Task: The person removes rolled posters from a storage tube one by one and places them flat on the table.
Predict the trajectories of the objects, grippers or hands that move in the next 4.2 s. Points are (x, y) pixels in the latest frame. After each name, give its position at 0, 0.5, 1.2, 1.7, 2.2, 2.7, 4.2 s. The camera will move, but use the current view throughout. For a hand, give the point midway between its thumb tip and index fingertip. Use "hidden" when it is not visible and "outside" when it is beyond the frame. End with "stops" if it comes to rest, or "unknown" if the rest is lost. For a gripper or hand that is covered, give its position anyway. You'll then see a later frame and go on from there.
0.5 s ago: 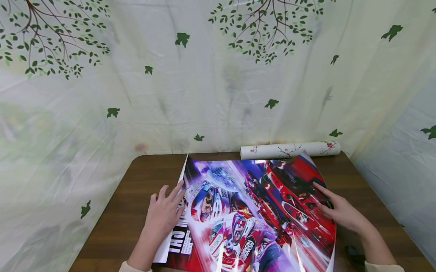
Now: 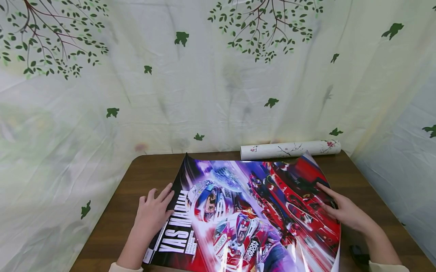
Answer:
glossy racing car poster: (252, 212) (253, 213) (253, 212) (252, 209) (254, 206) (253, 202) (249, 207)
right hand: (311, 194) (317, 191) (318, 193) (323, 189) (333, 187) (332, 190) (317, 196)

